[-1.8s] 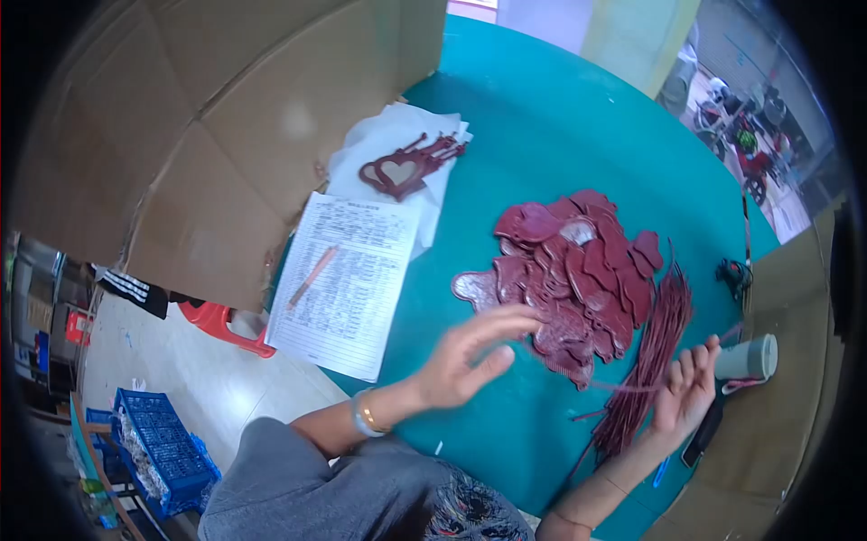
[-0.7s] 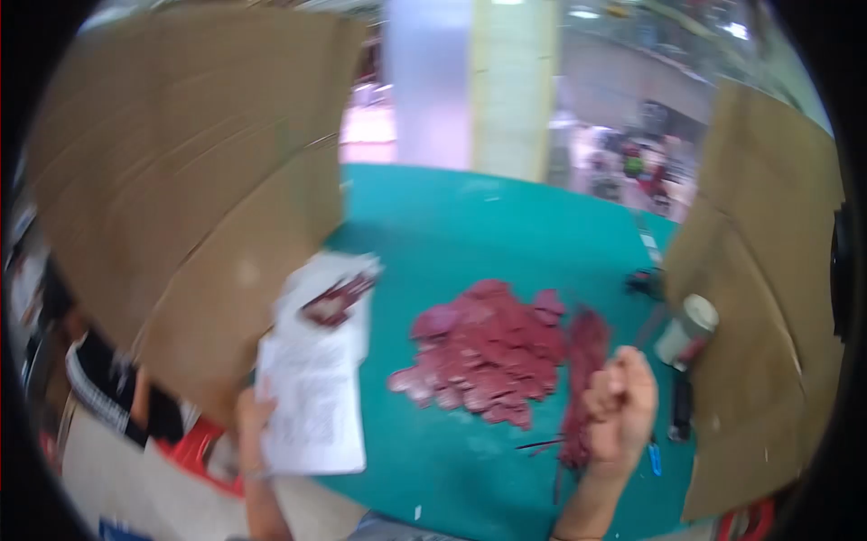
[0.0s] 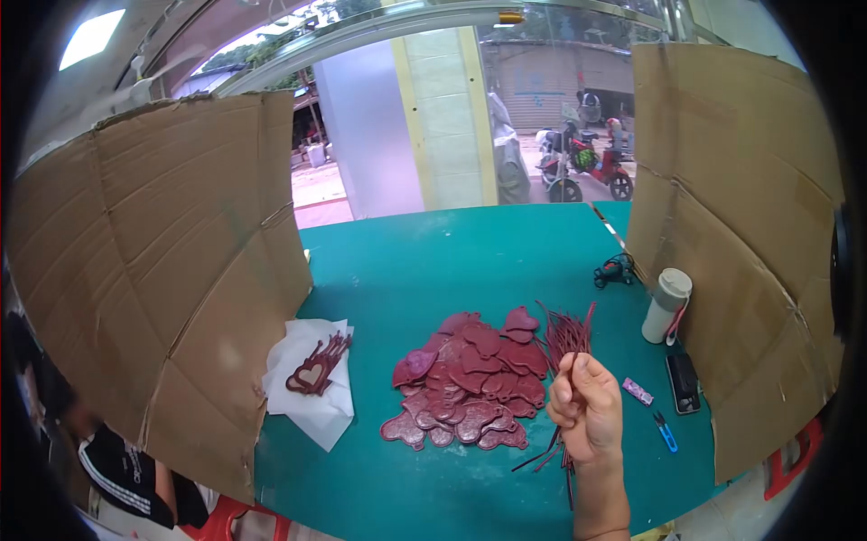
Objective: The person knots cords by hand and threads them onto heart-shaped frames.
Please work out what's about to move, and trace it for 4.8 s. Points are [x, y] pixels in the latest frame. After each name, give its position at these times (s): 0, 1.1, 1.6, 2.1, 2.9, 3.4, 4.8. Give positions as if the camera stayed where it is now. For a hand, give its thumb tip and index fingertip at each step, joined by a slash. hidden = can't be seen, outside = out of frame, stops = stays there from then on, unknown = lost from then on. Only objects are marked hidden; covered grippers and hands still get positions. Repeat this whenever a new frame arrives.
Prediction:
dark red cord: [577, 352] [582, 354] [581, 355] [580, 355] [580, 354] [559, 383] [479, 416]

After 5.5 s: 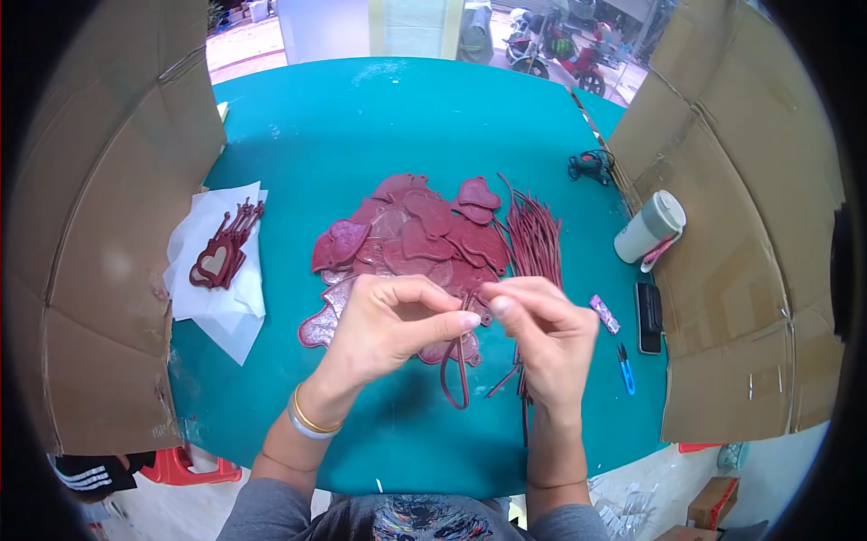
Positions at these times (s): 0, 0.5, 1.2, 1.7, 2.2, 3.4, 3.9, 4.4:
dark red cord: [457, 354] [472, 353] [461, 372] [500, 293] [443, 315] [500, 294] [495, 273] [502, 262]
left hand: [466, 320]/[463, 315] [478, 329]/[480, 314] [478, 337]/[480, 326] [430, 279]/[436, 321] [424, 306]/[412, 265] [455, 306]/[462, 288] [457, 292]/[460, 285] [472, 304]/[468, 283]
right hand: [495, 303]/[493, 286] [488, 307]/[488, 292] [481, 321]/[472, 310] [593, 281]/[572, 279] [547, 306]/[521, 303] [473, 300]/[473, 292] [482, 280]/[471, 289] [497, 270]/[480, 267]

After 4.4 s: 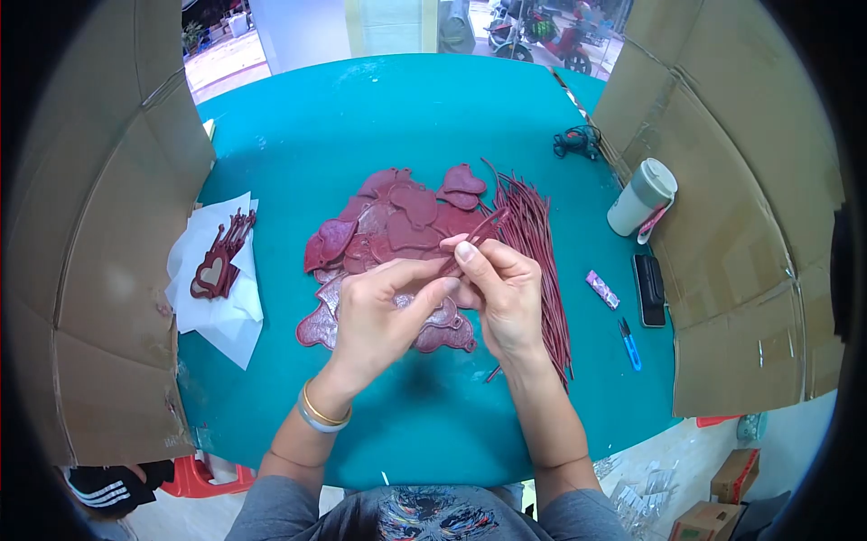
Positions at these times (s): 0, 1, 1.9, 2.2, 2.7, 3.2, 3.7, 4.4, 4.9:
dark red cord: [471, 239] [453, 302] [459, 306] [476, 346] [449, 356] [457, 352] [453, 351] [465, 346] [464, 355]
left hand: [447, 285]/[441, 265] [412, 317]/[405, 304] [440, 295]/[432, 296] [442, 350]/[443, 344] [428, 375]/[423, 380] [433, 375]/[425, 378] [431, 362]/[439, 388] [441, 376]/[448, 397] [449, 394]/[438, 403]
right hand: [465, 247]/[449, 247] [439, 316]/[436, 292] [463, 304]/[461, 270] [463, 348]/[458, 329] [458, 347]/[452, 340] [460, 347]/[450, 343] [445, 355]/[442, 356] [467, 333]/[461, 340] [456, 347]/[458, 355]

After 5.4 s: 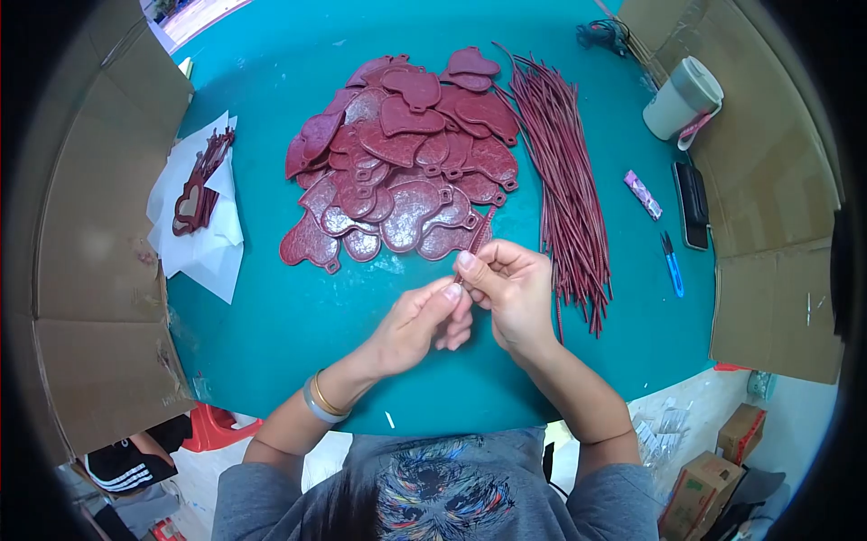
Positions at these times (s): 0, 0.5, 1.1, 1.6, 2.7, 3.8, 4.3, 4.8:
dark red cord: [471, 252] [499, 245] [463, 241] [428, 271] [425, 279] [431, 321] [421, 295] [427, 290]
left hand: [454, 284]/[456, 319] [407, 251]/[469, 282] [423, 274]/[417, 275] [407, 275]/[405, 276] [399, 275]/[405, 279] [345, 280]/[359, 311] [414, 307]/[415, 287] [420, 286]/[422, 252]
right hand: [461, 253]/[466, 274] [519, 217]/[505, 229] [574, 241]/[550, 169] [436, 287]/[426, 294] [436, 290]/[439, 279] [451, 314]/[438, 314] [430, 309]/[417, 299] [450, 295]/[452, 281]

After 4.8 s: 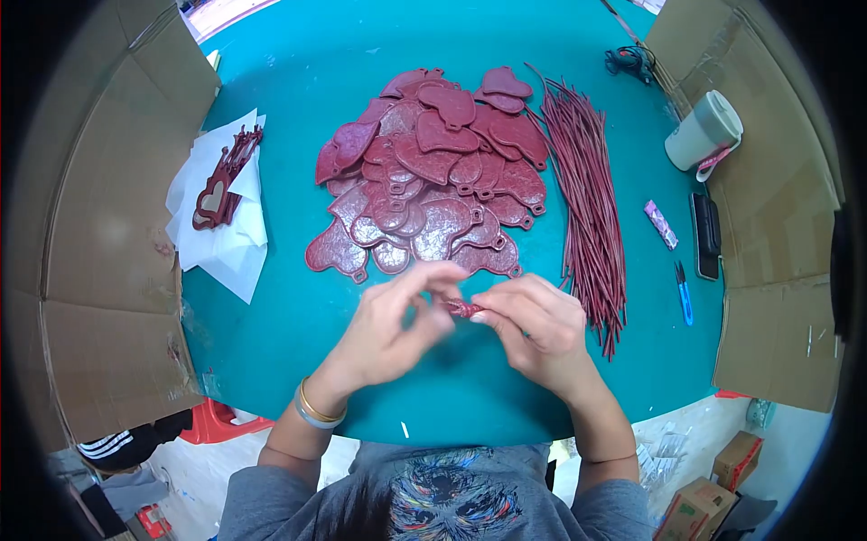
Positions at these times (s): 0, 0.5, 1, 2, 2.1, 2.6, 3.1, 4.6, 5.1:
dark red cord: [463, 310] [470, 447] [503, 334] [506, 323] [500, 327] [486, 337] [479, 366] [497, 308] [514, 304]
left hand: [460, 307]/[461, 273] [462, 459]/[434, 442] [487, 379]/[484, 290] [454, 312]/[455, 328] [466, 327]/[464, 325] [475, 346]/[477, 335] [473, 368]/[468, 373] [463, 315]/[466, 305] [487, 344]/[502, 347]
right hand: [483, 315]/[487, 303] [493, 456]/[495, 447] [533, 349]/[531, 337] [528, 328]/[513, 347] [518, 330]/[503, 348] [480, 358]/[492, 324] [484, 376]/[485, 357] [523, 315]/[526, 298] [544, 276]/[515, 267]

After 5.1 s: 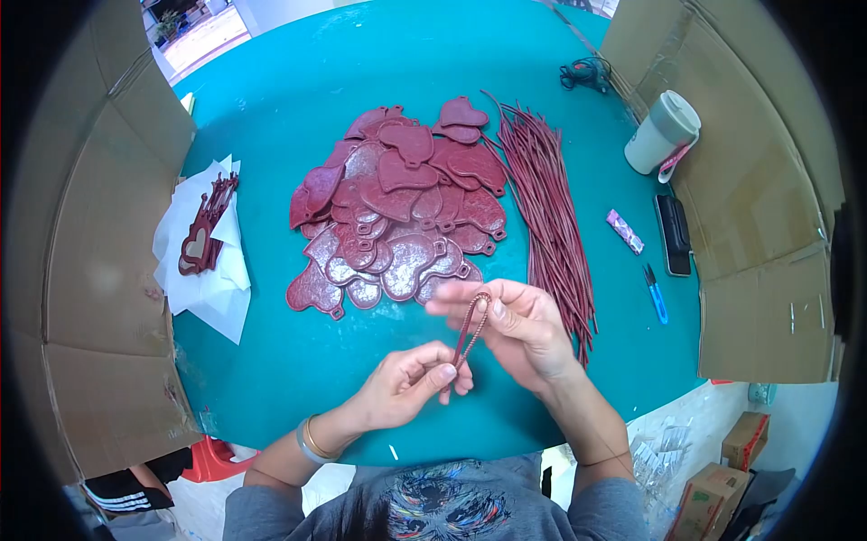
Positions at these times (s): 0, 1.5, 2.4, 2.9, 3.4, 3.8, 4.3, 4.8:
dark red cord: [471, 329] [468, 307] [514, 287] [508, 300] [496, 291] [488, 300] [498, 283] [504, 293]
dark red heart-shaped frame: [447, 280] [447, 280] [467, 280] [483, 289] [485, 320] [495, 306] [452, 275] [474, 269]
left hand: [453, 367]/[469, 368] [447, 305]/[455, 292] [469, 265]/[465, 248] [480, 299]/[484, 284] [474, 306]/[476, 286] [476, 303]/[484, 301] [445, 274]/[445, 271] [467, 288]/[467, 276]
right hand: [491, 302]/[465, 297] [470, 319]/[471, 293] [506, 290]/[511, 277] [505, 299]/[513, 288] [501, 303]/[512, 286] [496, 308]/[501, 282] [507, 298]/[517, 264] [499, 309]/[507, 272]

